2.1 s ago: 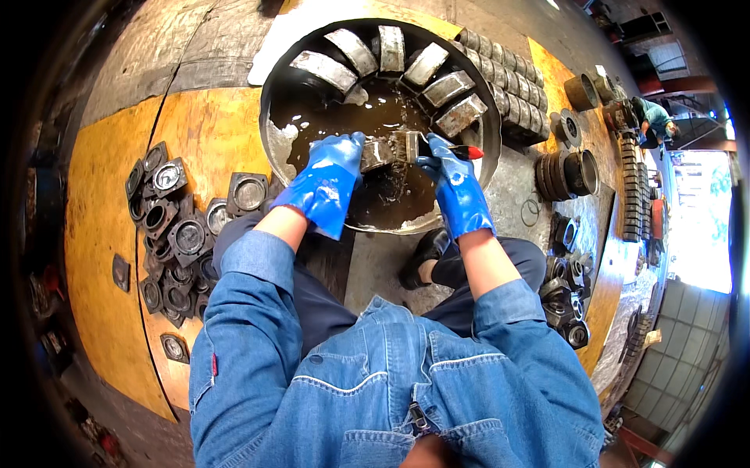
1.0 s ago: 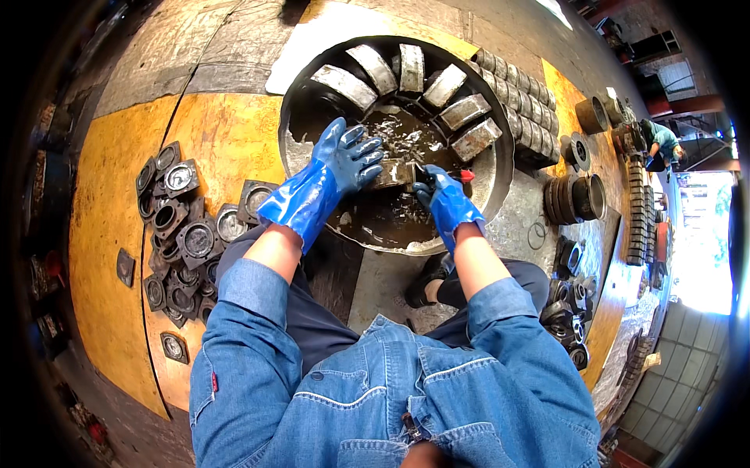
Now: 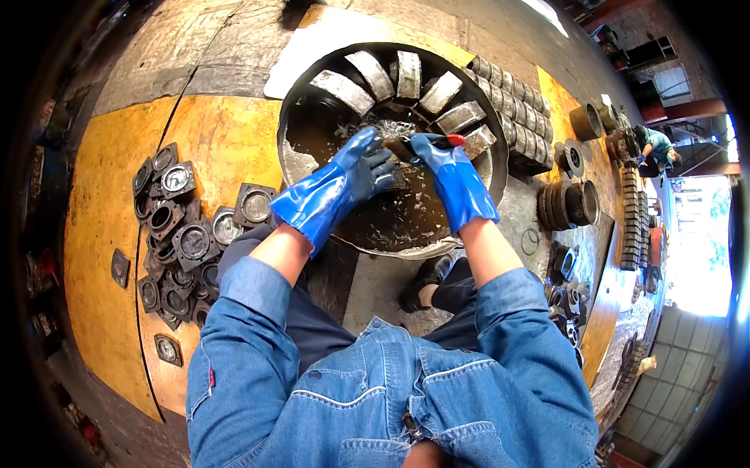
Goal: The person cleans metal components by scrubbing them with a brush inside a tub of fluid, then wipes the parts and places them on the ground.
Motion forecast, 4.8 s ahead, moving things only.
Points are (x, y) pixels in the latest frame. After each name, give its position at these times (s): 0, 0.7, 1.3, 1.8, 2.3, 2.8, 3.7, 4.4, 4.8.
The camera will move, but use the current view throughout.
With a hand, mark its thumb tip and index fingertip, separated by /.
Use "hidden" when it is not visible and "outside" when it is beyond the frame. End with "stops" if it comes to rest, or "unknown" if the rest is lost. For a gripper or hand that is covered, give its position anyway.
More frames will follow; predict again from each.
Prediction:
brush with red-tipped handle: (422, 144) (404, 168) (431, 165) (410, 167) (427, 156) (415, 167) (416, 156) (418, 164) (377, 193)
metal bearing housing: (389, 175) (365, 186) (389, 185) (389, 184) (389, 188) (395, 189) (363, 177) (358, 177) (357, 170)
left hand: (372, 128)/(387, 140) (385, 205)/(388, 187) (392, 200)/(399, 202) (400, 200)/(386, 200) (395, 212)/(371, 196) (398, 214)/(379, 201) (361, 169)/(362, 167) (347, 163)/(353, 161) (334, 162)/(336, 151)
right hand: (418, 137)/(415, 141) (395, 156)/(395, 162) (435, 157)/(423, 159) (401, 171)/(399, 174) (424, 153)/(412, 151) (402, 171)/(400, 180) (405, 152)/(402, 155) (404, 158)/(404, 162) (359, 187)/(357, 185)

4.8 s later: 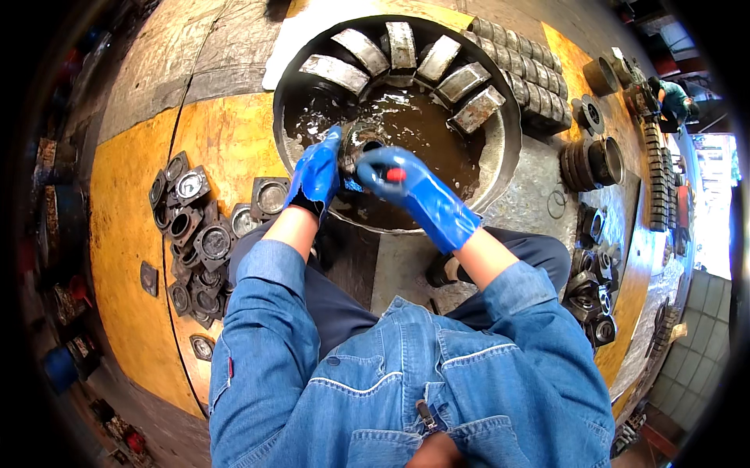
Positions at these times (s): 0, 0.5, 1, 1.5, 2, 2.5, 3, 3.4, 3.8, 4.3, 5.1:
brush with red-tipped handle: (382, 171) (389, 176) (399, 158) (399, 153) (407, 123) (417, 178) (428, 136) (423, 173) (412, 164) (372, 174) (426, 178)
metal bearing housing: (361, 150) (362, 156) (364, 155) (364, 160) (363, 157) (364, 155) (368, 156) (366, 154) (364, 158) (360, 151) (378, 157)
left hand: (335, 146)/(337, 134) (351, 133)/(360, 145) (351, 134)/(360, 148) (351, 132)/(361, 144) (350, 131)/(357, 145) (350, 130)/(355, 147) (350, 131)/(357, 147) (350, 131)/(355, 147) (346, 132)/(356, 145) (333, 148)/(335, 135) (386, 124)/(375, 126)
right hand: (362, 168)/(360, 166) (391, 177)/(379, 170) (392, 154)/(391, 161) (395, 143)/(387, 151) (414, 126)/(406, 120) (410, 169)/(405, 183) (426, 132)/(424, 137) (413, 164)/(409, 169) (411, 155)/(409, 160) (362, 175)/(354, 166) (422, 179)/(421, 175)

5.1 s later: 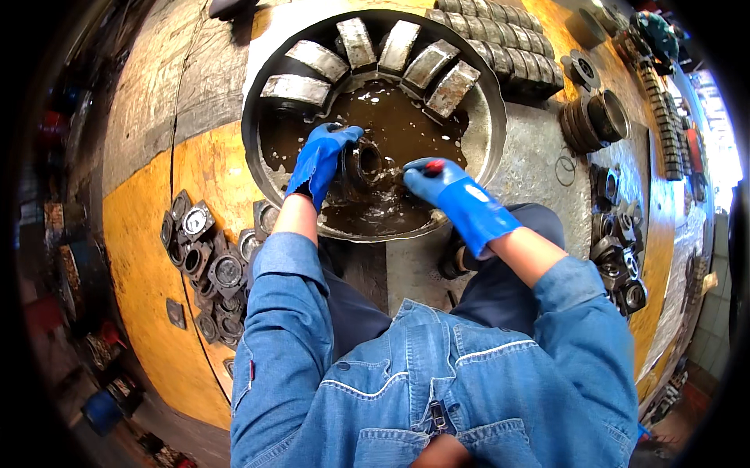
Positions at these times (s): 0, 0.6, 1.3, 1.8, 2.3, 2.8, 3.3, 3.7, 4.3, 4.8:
brush with red-tipped handle: (412, 173) (412, 151) (437, 144) (405, 152) (398, 150) (392, 143) (421, 149) (416, 146) (387, 144) (386, 143)
metal bearing housing: (360, 161) (386, 160) (365, 159) (353, 176) (369, 165) (352, 168) (350, 167) (343, 171) (338, 177) (345, 170)
left hand: (359, 127)/(352, 130) (404, 157)/(367, 141) (365, 186)/(347, 141) (342, 216)/(331, 170) (370, 191)/(348, 158) (374, 187)/(359, 165) (354, 190)/(331, 178) (349, 202)/(324, 186) (343, 204)/(318, 184) (344, 203)/(320, 177)
right hand: (408, 175)/(408, 171) (404, 147)/(400, 150) (419, 150)/(412, 151) (393, 154)/(389, 146) (391, 156)/(383, 153) (394, 146)/(390, 137) (417, 149)/(416, 156) (417, 150)/(412, 146) (382, 149)/(381, 150) (388, 141)/(390, 144)

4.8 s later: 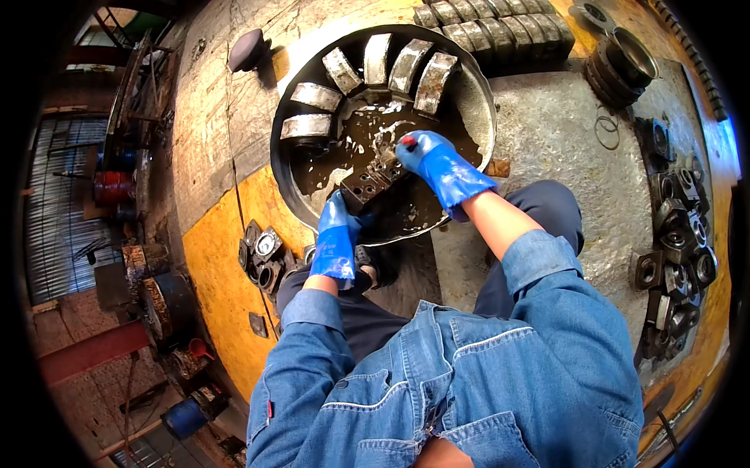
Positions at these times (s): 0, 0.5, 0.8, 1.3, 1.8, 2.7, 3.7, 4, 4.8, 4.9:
brush with red-tipped handle: (396, 152) (384, 146) (375, 156) (371, 160) (422, 137) (387, 154) (424, 139) (413, 137) (378, 172) (392, 161)
right hand: (396, 150)/(402, 152) (372, 156)/(374, 159) (370, 164)/(381, 164) (366, 165)/(375, 171) (410, 148)/(419, 151) (389, 172)/(396, 171) (421, 148)/(428, 151) (404, 145)/(407, 149) (369, 182)/(367, 178) (389, 169)/(391, 169)

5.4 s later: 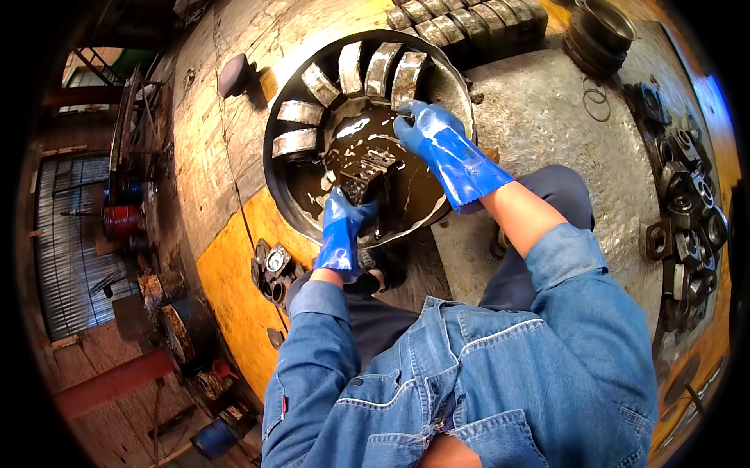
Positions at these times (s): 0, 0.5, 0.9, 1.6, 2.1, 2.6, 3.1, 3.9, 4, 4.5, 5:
brush with red-tipped handle: (414, 124) (448, 89) (448, 89) hidden hidden hidden hidden hidden hidden hidden hidden
metal bearing housing: (366, 175) (369, 172) (370, 178) (394, 187) (392, 202) (393, 213) (393, 214) (395, 216) (391, 218) (396, 213) (389, 217)
left hand: (374, 199)/(355, 190) (382, 181)/(386, 189) (371, 183)/(377, 193) (378, 187)/(370, 165) (377, 181)/(367, 156) (354, 182)/(369, 158) (341, 183)/(359, 163) (346, 187)/(361, 170) (341, 189)/(357, 176) (346, 192)/(359, 168) (344, 194)/(356, 169)
right hand: (397, 124)/(405, 113) (395, 212)/(404, 201) (406, 218)/(387, 215) (377, 182)/(389, 183) (355, 203)/(379, 200) (361, 212)/(386, 193) (370, 202)/(393, 187) (372, 203)/(396, 179) (370, 204)/(393, 182) (380, 195)/(398, 180) (364, 204)/(387, 193)

